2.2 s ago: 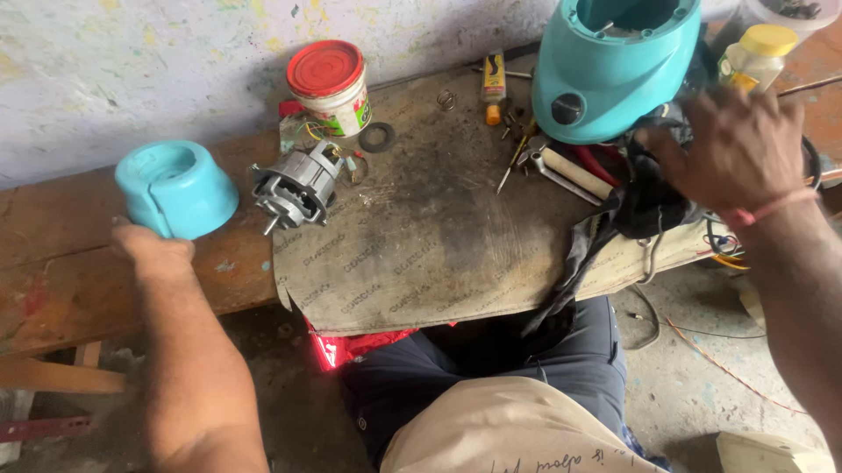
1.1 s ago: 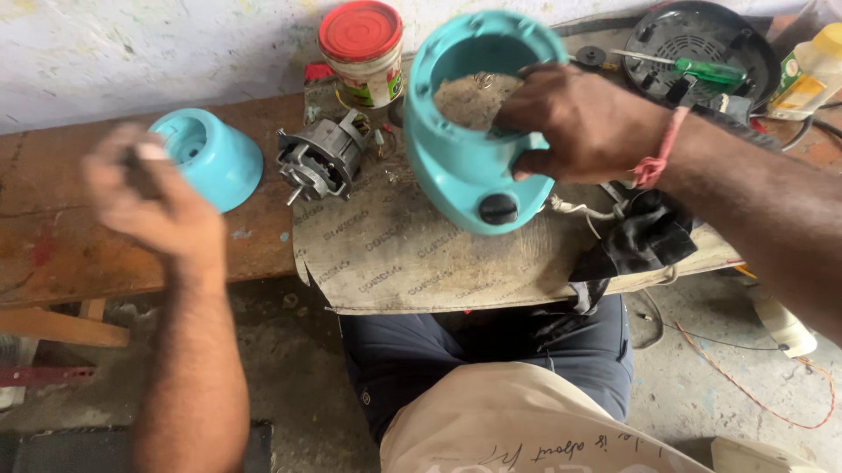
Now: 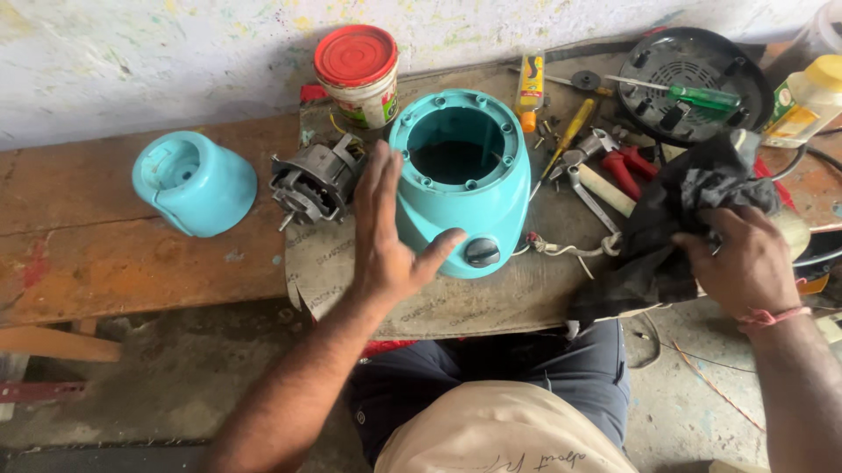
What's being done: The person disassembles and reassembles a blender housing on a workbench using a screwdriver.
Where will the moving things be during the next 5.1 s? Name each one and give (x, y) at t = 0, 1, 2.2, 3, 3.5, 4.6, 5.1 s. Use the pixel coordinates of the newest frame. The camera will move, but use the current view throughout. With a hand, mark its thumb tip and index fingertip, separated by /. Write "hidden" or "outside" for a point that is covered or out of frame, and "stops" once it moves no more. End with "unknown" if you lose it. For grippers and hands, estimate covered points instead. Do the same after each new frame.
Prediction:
black cloth rag: (678, 223) (529, 254) (538, 222) (589, 148) (389, 258) (404, 258) (387, 250)
left hand: (460, 232)/(391, 156) (440, 175)/(422, 159) (437, 176)/(434, 149) (461, 178)/(408, 120) (359, 62)/outside (424, 130)/(425, 129) (432, 133)/(441, 117)
right hand: (682, 233)/(705, 215) (495, 180)/(481, 149) (491, 115)/(480, 95) (623, 95)/(602, 87) (433, 34)/(441, 55) (445, 52)/(454, 73) (450, 52)/(461, 67)

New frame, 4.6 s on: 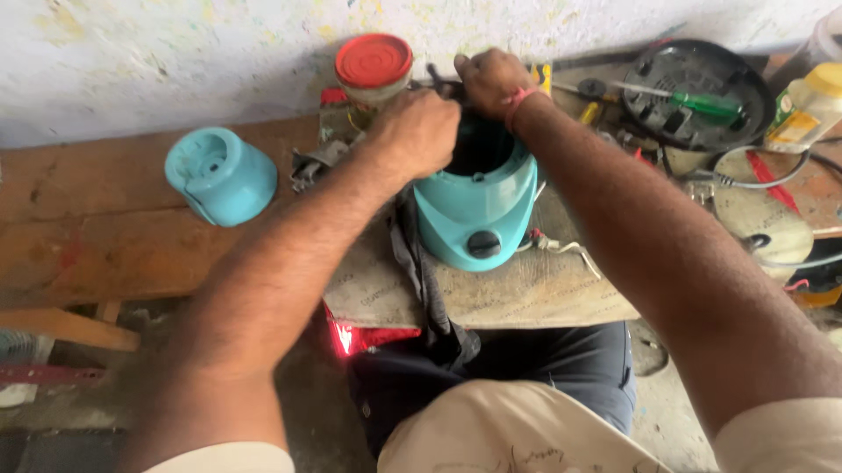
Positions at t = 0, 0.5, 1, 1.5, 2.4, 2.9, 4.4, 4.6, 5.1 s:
teal blender housing with black knob: (475, 187) (475, 187) (475, 187) (475, 187) (466, 158) (475, 158) (459, 133) stops
black cloth rag: (414, 250) (400, 241) (403, 202) (669, 162) (644, 271) stops
left hand: (435, 129)/(437, 128) (442, 129)/(451, 116) (373, 93)/(373, 96) (482, 153)/(479, 108) (420, 122)/(415, 84) (495, 171)/(469, 139) (439, 145)/(405, 94) stops
right hand: (456, 60)/(466, 80) (462, 61)/(472, 75) (506, 23)/(499, 2) (734, 87)/(731, 46) (600, 115)/(614, 104) (558, 118)/(555, 112) (515, 71)/(509, 67) (515, 68)/(505, 71) (508, 80)/(498, 83)

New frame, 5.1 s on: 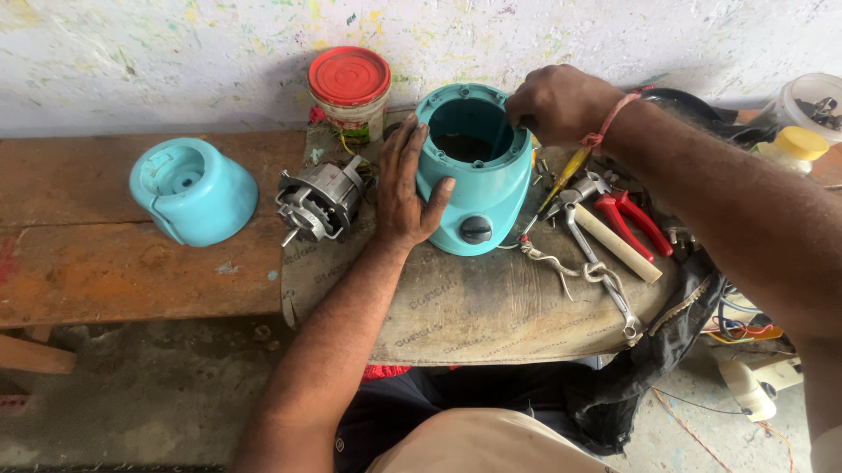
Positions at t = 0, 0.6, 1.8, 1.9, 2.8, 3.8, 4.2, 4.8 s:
yellow glue tube with orange cap: (540, 128) (540, 128) (540, 128) (540, 128) (645, 48) (712, 127) stops
yellow-handled screwdriver: (564, 176) (564, 176) (564, 176) (564, 176) (564, 176) (564, 176) (604, 120) (687, 99)
right hand: (520, 120)/(510, 121) (522, 117)/(515, 114) (594, 80)/(596, 82) (569, 124)/(578, 117) (649, 82)/(685, 71) (576, 174)/(555, 166) (659, 112)/(638, 93) (616, 175)/(594, 165)

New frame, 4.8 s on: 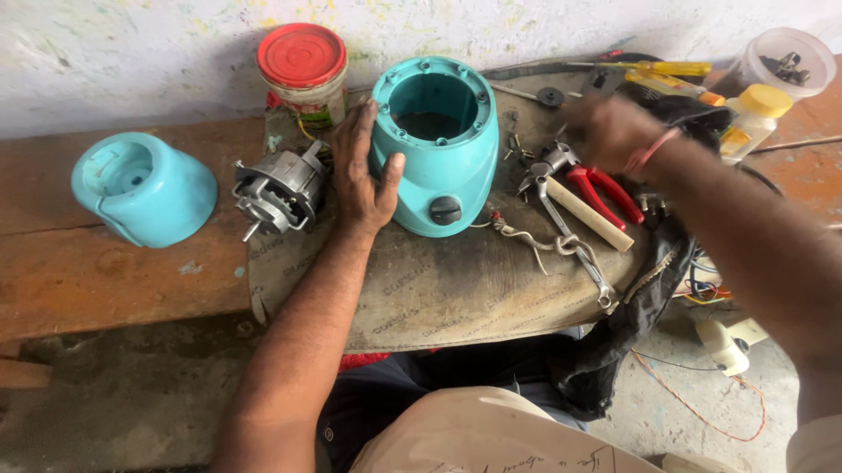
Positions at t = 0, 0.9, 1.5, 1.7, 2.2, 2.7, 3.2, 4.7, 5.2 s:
small black rubber bushing: hidden hidden (479, 91) (448, 92) (392, 76) (400, 104) stops
left hand: (401, 155)/(371, 103) (401, 160)/(370, 107) (431, 131)/(415, 90) (451, 103)/(452, 68) (400, 86)/(399, 68) (406, 111)/(406, 98) (399, 109)/(400, 95) (403, 107)/(393, 102) (401, 108)/(389, 103)
right hand: (583, 142)/(561, 134) (561, 141)/(539, 141) (492, 97)/(489, 89) (453, 89)/(457, 82) (482, 104)/(476, 85) (489, 129)/(481, 117) stops

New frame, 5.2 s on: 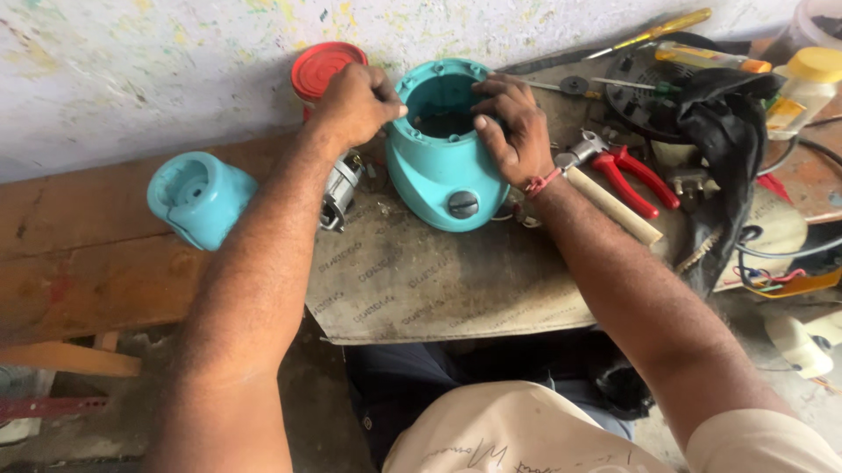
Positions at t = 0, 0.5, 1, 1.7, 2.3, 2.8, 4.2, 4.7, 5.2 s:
hammer with cream handle: (605, 201) (605, 201) (605, 201) (605, 201) (605, 201) (605, 201) (605, 201) (582, 187) (597, 148)
small black rubber bushing: hidden hidden hidden hidden (526, 35) (418, 49) (418, 66) stops
left hand: (403, 111)/(391, 108) (400, 145)/(364, 112) (403, 156)/(369, 119) (397, 156)/(369, 122) stops
right hand: (475, 126)/(476, 111) (560, 129)/(563, 121) (552, 161)/(537, 134) (544, 145)/(534, 143) (533, 32)/(533, 30) (431, 44)/(429, 36) (455, 71)/(433, 63) (583, 210)/(594, 182) (611, 153)/(616, 133)

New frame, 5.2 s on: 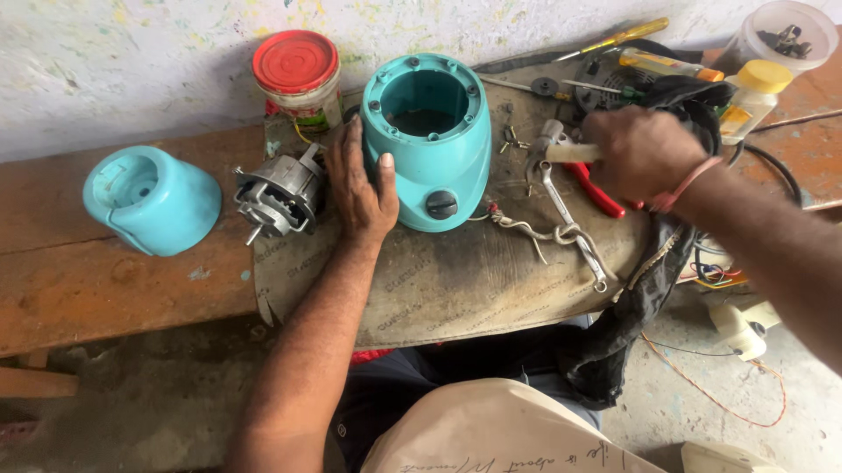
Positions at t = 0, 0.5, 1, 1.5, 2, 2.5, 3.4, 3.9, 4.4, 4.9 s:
black cloth rag: (660, 256) (660, 256) (660, 256) (660, 256) (660, 256) (680, 209) (794, 187) (816, 130) stops
hammer with cream handle: (585, 152) (660, 67) (710, 108) (787, 92) outside (833, 168) stops
round black vented base cover: (625, 87) (625, 87) (625, 87) (625, 87) (625, 87) (625, 87) (625, 87) (625, 87) (657, 84) (646, 77)
right hand: (598, 157)/(604, 138) (675, 83)/(697, 72) (735, 140)/(740, 137) (799, 145)/(807, 140) outside (720, 122)/(766, 106) outside (648, 148)/(657, 120) (675, 153)/(680, 139) (579, 154)/(593, 140)

